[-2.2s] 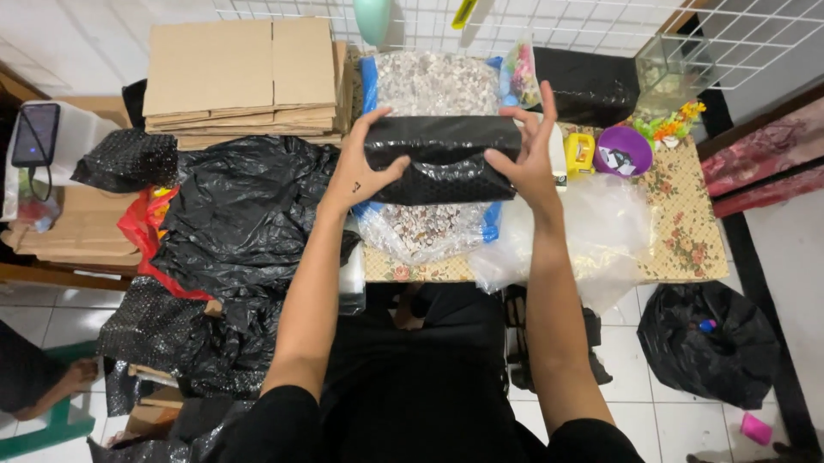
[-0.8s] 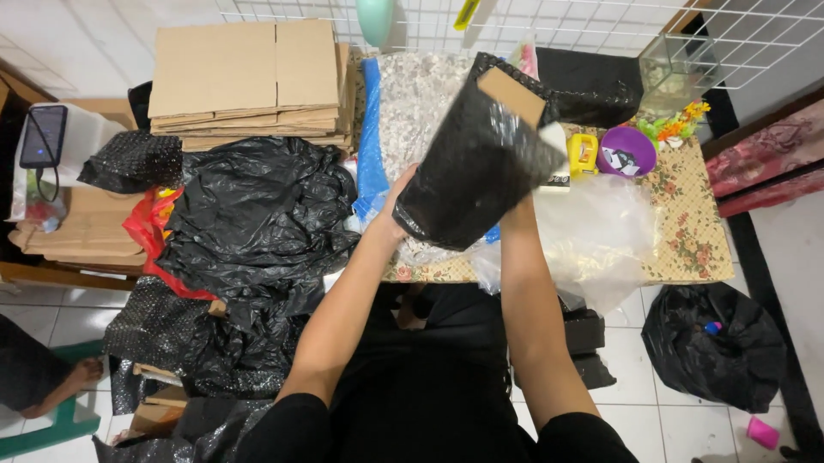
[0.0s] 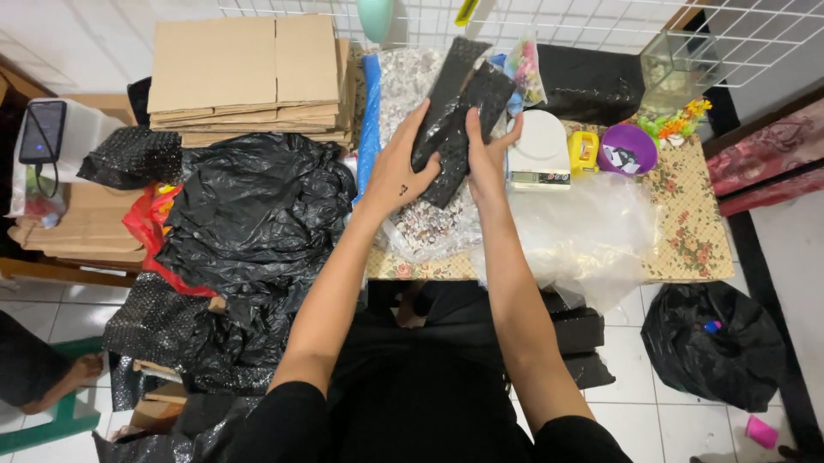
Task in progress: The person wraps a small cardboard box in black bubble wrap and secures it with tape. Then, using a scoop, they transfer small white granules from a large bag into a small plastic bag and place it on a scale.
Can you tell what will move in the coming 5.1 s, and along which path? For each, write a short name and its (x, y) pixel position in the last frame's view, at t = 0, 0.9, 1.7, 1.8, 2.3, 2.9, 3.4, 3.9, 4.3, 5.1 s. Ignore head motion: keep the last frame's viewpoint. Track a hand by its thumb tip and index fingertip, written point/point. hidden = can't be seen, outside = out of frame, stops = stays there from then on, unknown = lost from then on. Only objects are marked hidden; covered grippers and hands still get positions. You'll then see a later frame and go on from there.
left hand: (440, 157)/(433, 98) (444, 152)/(443, 137) (446, 123)/(447, 117) (447, 122)/(450, 124) (444, 125)/(444, 129) (445, 139)/(439, 103) (445, 145)/(437, 109) stops
right hand: (470, 105)/(522, 111) (450, 127)/(506, 88) (459, 123)/(494, 90) (457, 124)/(493, 90) (454, 126)/(487, 89) (465, 125)/(491, 84) (457, 130)/(480, 83) (456, 130)/(478, 86) (455, 133)/(478, 86) (476, 126)/(506, 84)

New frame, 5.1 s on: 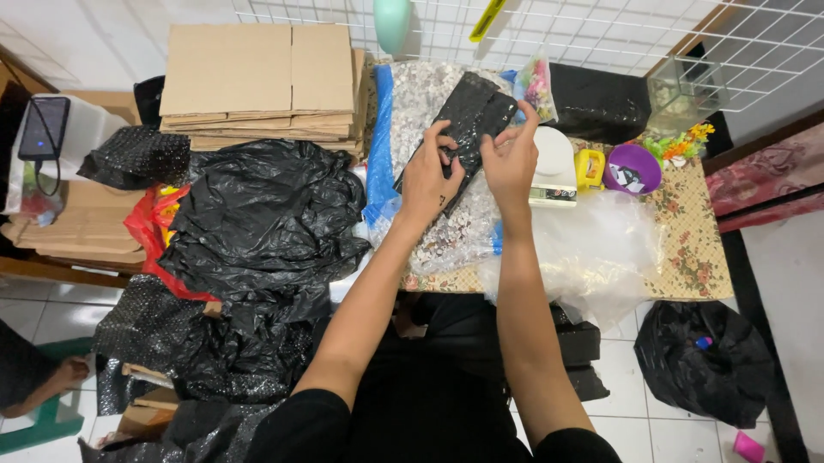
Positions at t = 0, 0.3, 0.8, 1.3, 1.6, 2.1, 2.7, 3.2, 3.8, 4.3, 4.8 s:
left hand: (452, 160)/(449, 123) (454, 160)/(448, 125) (456, 146)/(456, 152) (455, 145)/(454, 151) (455, 146)/(453, 153) (451, 155)/(453, 129) (452, 157)/(454, 142) (456, 148)/(456, 151) (453, 152)/(453, 126) (451, 160)/(452, 136) (450, 160)/(451, 135)
right hand: (488, 141)/(520, 103) (475, 136)/(503, 100) (468, 147)/(500, 110) (468, 147)/(502, 105) (466, 150)/(501, 103) (470, 150)/(505, 101) (461, 140)/(503, 89) (462, 142)/(501, 99) (470, 144)/(469, 145) (461, 148)/(465, 152) (476, 147)/(489, 129)

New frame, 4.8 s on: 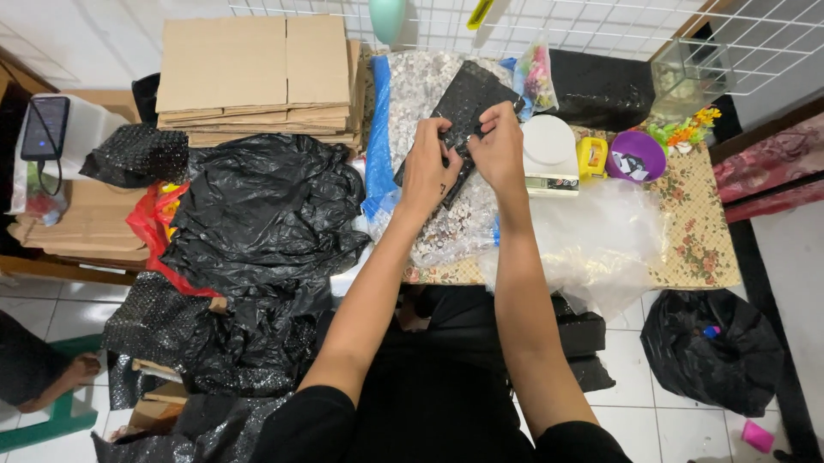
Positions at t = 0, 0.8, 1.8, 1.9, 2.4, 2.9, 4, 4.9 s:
box wrapped in black bubble wrap: (461, 125) (460, 132) (688, 223) (703, 231) (742, 221) (740, 209) (723, 214) (723, 214)
left hand: (448, 152)/(448, 126) (464, 190)/(436, 158) (676, 182)/(652, 160) (701, 199)/(674, 169) (734, 202)/(714, 158) (731, 205)/(737, 174) (553, 198)/(569, 196) (557, 225)/(550, 174)
right hand: (475, 138)/(487, 120) (539, 163)/(545, 152) (737, 263)/(736, 244) (754, 272)/(741, 257) (747, 246)/(786, 279) (729, 229)/(794, 252) (554, 205)/(561, 200) (554, 199)/(551, 202)

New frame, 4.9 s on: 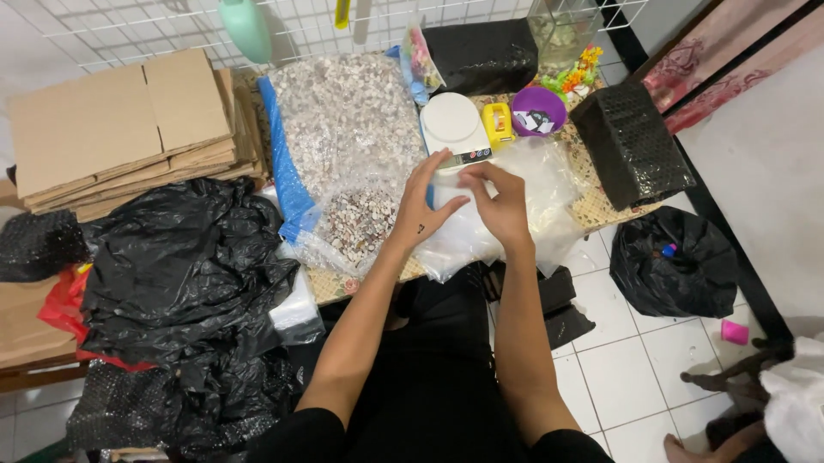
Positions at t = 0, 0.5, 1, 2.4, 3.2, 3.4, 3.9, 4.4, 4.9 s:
small clear plastic bag: (457, 212) (381, 170) (299, 133) (313, 134) (323, 142) (315, 134) (311, 142) (331, 151) (291, 143)
left hand: (470, 198)/(450, 150) (362, 169)/(360, 163) (253, 140)/(253, 135) (293, 138)/(295, 159) (319, 149)/(311, 127) (316, 151)/(302, 133) (293, 145)/(287, 133) (321, 152)/(312, 139) (283, 152)/(265, 131)
right hand: (459, 174)/(457, 178) (413, 173)/(413, 169) (337, 127)/(340, 113) (354, 126)/(350, 126) (336, 145)/(331, 122) (317, 159)/(322, 120) (325, 159)/(328, 154) (340, 139)/(346, 130) (308, 151)/(305, 110)

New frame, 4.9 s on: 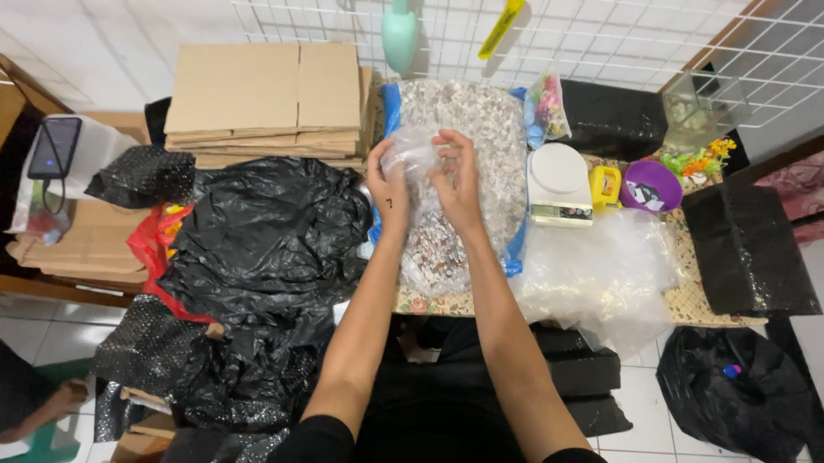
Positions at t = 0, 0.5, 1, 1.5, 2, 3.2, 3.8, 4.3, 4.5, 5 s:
small clear plastic bag: (413, 157) (394, 118) (394, 85) (389, 86) (394, 133) (413, 170) (426, 177) (422, 167) (415, 175) (403, 181)
mint green plastic scoop: (399, 35) (399, 35) (402, 21) (404, 28) (415, 57) (462, 164) (476, 141) (464, 142) (473, 142) (447, 139)
left hand: (399, 163)/(390, 139) (380, 132)/(369, 104) (390, 109)/(362, 78) (384, 105)/(362, 92) (381, 151)/(373, 131) (400, 184)/(399, 176) (427, 177)/(428, 180) (425, 175)/(423, 172) (400, 176)/(409, 177) (395, 166)/(386, 168)
right hand: (430, 169)/(443, 131) (415, 71)/(412, 63) (379, 13)/outside (393, 12)/outside (415, 43)/(433, 15) (483, 192)/(486, 183) (433, 179)/(454, 184) (437, 174)/(443, 171) (437, 176)/(438, 171) (411, 186)/(417, 177)

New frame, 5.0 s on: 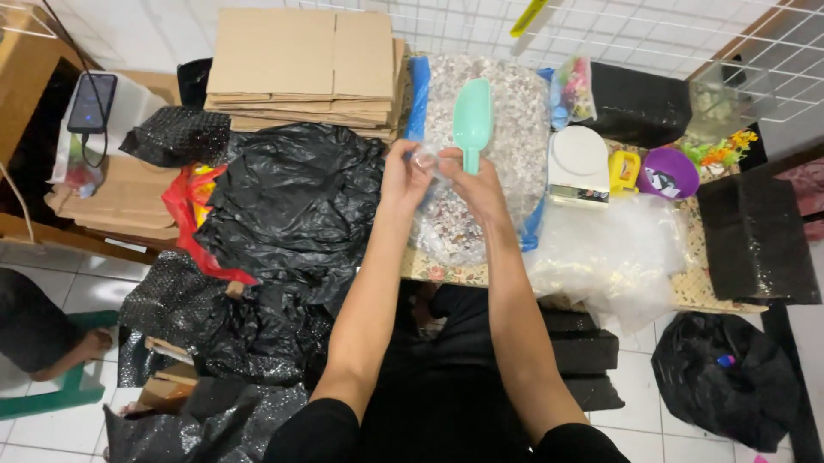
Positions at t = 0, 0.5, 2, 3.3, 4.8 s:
small clear plastic bag: (427, 158) (439, 169) (440, 182) (439, 146) (437, 162)
mint green plastic scoop: (472, 120) (491, 127) (513, 131) (493, 197) (484, 202)
left hand: (420, 143)/(411, 145) (434, 155)/(432, 140) (428, 169)/(435, 166) (426, 169)/(431, 146) (426, 159)/(432, 147)
right hand: (437, 164)/(443, 155) (460, 146)/(459, 149) (474, 171)/(494, 176) (503, 209)/(517, 209) (499, 190)/(507, 199)

